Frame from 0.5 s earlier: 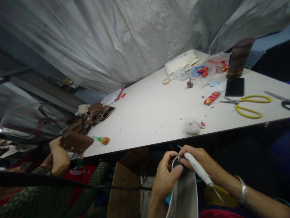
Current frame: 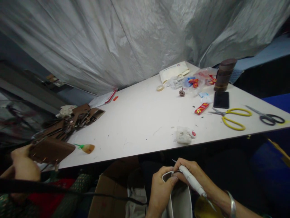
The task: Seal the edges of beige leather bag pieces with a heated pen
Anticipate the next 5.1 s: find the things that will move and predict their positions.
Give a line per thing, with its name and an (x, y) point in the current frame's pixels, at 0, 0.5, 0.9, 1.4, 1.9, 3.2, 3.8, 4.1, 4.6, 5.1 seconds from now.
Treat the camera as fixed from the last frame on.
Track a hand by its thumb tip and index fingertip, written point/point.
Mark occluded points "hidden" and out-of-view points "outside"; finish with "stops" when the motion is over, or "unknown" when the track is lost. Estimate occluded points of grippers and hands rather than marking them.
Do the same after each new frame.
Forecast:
beige leather bag: (180, 199) (177, 190) (189, 186) (191, 186) (190, 194) (192, 191) (184, 188) (184, 189) (183, 194) (185, 194)
white wrapped pen tool: (192, 180) (213, 160) (209, 147) (200, 143) (206, 143) (206, 143) (202, 137) (195, 134) (200, 141) (195, 146)
left hand: (177, 177)/(177, 171) (172, 166)/(169, 170) (183, 166)/(183, 167) (184, 166)/(186, 167) (186, 167)/(186, 167) (186, 168)/(185, 169) (179, 162)/(176, 164) (179, 163)/(177, 164) (179, 163)/(177, 163) (182, 164)/(180, 165)
right hand: (174, 174)/(176, 175) (192, 150)/(187, 150) (192, 141)/(194, 141) (187, 139)/(188, 138) (192, 143)/(192, 148) (192, 143)/(194, 151) (190, 135)/(189, 137) (185, 134)/(187, 136) (187, 140)/(188, 138) (183, 149)/(186, 155)

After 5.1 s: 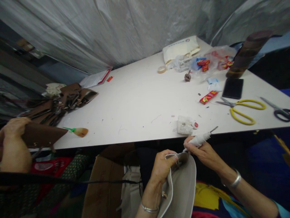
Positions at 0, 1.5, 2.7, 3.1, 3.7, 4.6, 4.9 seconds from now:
beige leather bag: (181, 187) (183, 196) (183, 210) (182, 215) outside (184, 204) (185, 200)
white wrapped pen tool: (198, 140) (197, 165) (195, 176) (197, 178) (202, 182) (196, 183) (196, 183)
left hand: (181, 157)/(177, 156) (181, 160)/(181, 161) (185, 170)/(180, 163) (186, 173)/(181, 164) (185, 175)/(179, 165) (188, 178)/(181, 169) (187, 176)/(182, 169)
right hand: (184, 143)/(186, 148) (184, 156)/(183, 155) (181, 168)/(183, 168) (183, 169)/(184, 171) (187, 172)/(185, 171) (184, 175)/(184, 175) (184, 175)/(185, 176)

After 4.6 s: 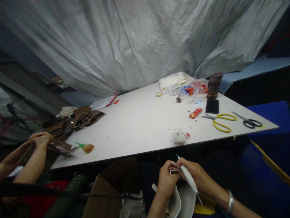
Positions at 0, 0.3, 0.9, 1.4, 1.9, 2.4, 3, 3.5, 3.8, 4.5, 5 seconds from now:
beige leather bag: (181, 199) (182, 195) (171, 195) (167, 187) (166, 191) (163, 181) (134, 217) outside outside outside (181, 213)
white wrapped pen tool: (189, 179) (189, 178) (194, 169) (190, 173) (189, 177) (192, 175) (205, 190) (185, 183) (190, 185) (190, 186) (199, 180)
left hand: (183, 176)/(177, 169) (183, 175)/(178, 169) (138, 170)/(144, 168) (129, 178)/(134, 174) (150, 211)/(142, 203) (137, 191)/(141, 190) (99, 172)/(104, 170) (160, 182)/(167, 184) (163, 179)/(170, 181) (168, 172)/(172, 176) (182, 175)/(178, 173)
right hand: (180, 173)/(179, 173) (179, 172)/(180, 174) (184, 164)/(186, 164) (179, 169)/(182, 165) (177, 172)/(180, 167) (180, 171)/(183, 168) (181, 183)/(186, 177) (171, 189)/(169, 169) (174, 182)/(172, 174) (177, 177)/(177, 176) (179, 172)/(183, 170)

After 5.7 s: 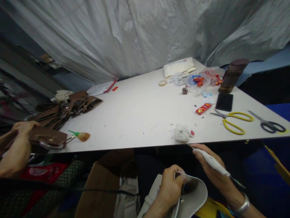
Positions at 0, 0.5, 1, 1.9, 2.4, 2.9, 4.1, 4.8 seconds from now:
beige leather bag: (181, 197) (179, 188) (177, 187) (172, 201) (173, 204) (174, 199) (175, 188) (170, 200)
white wrapped pen tool: (212, 162) (204, 137) (197, 136) (202, 149) (202, 156) (197, 156) (193, 142) (197, 149)
left hand: (183, 178)/(185, 177) (184, 177)/(186, 175) (183, 176)/(185, 174) (185, 176)/(186, 175) (188, 177)/(187, 176) (189, 180)/(189, 180) (178, 171)/(178, 169) (180, 171)/(179, 170)
right hand: (195, 151)/(192, 147) (191, 135)/(190, 134) (186, 134)/(186, 135) (189, 150)/(188, 155) (189, 157)/(190, 164) (186, 158)/(191, 168) (184, 138)/(184, 136) (185, 150)/(186, 156)

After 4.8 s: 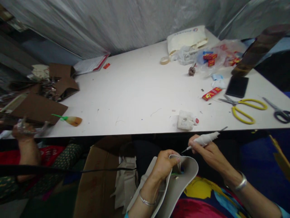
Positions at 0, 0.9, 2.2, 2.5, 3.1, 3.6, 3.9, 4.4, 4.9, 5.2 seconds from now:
beige leather bag: (170, 187) (171, 188) (172, 194) (170, 195) outside outside (182, 214) outside outside outside
white wrapped pen tool: (205, 140) (191, 141) (205, 167) (199, 171) (225, 203) outside (237, 212) outside (240, 214) outside
left hand: (180, 160)/(180, 158) (181, 161)/(182, 160) (186, 165)/(184, 163) (185, 168)/(181, 159) (173, 172)/(181, 166) (133, 179)/(142, 173) outside outside outside outside
right hand: (190, 140)/(190, 146) (181, 144)/(184, 151) (189, 158)/(187, 156) (182, 164)/(185, 162) (199, 179)/(200, 177) (209, 195)/(214, 177) (204, 191)/(207, 173) (208, 199)/(211, 180) (209, 193)/(211, 177) (210, 198)/(210, 180)

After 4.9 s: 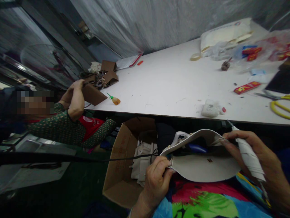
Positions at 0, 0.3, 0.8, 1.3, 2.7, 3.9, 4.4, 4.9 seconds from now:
beige leather bag: (200, 157) (201, 157) (204, 154) (208, 151) (205, 136) (193, 122) (180, 123) (183, 125)
white wrapped pen tool: (250, 157) (250, 157) (248, 152) (246, 147) (245, 140) (238, 108) (226, 107) (236, 111)
left hand: (172, 168)/(173, 166) (168, 166)/(173, 166) (178, 168)/(176, 170) (184, 164)/(180, 167) (182, 141)/(183, 145) (178, 131)/(178, 135) (170, 128)/(170, 133) (173, 140)/(173, 142)
right hand: (225, 143)/(229, 137) (225, 143)/(228, 138) (227, 141)/(229, 137) (227, 139)/(230, 135) (225, 129)/(227, 131) (222, 104)/(221, 106) (215, 104)/(215, 107) (221, 108)/(222, 110)

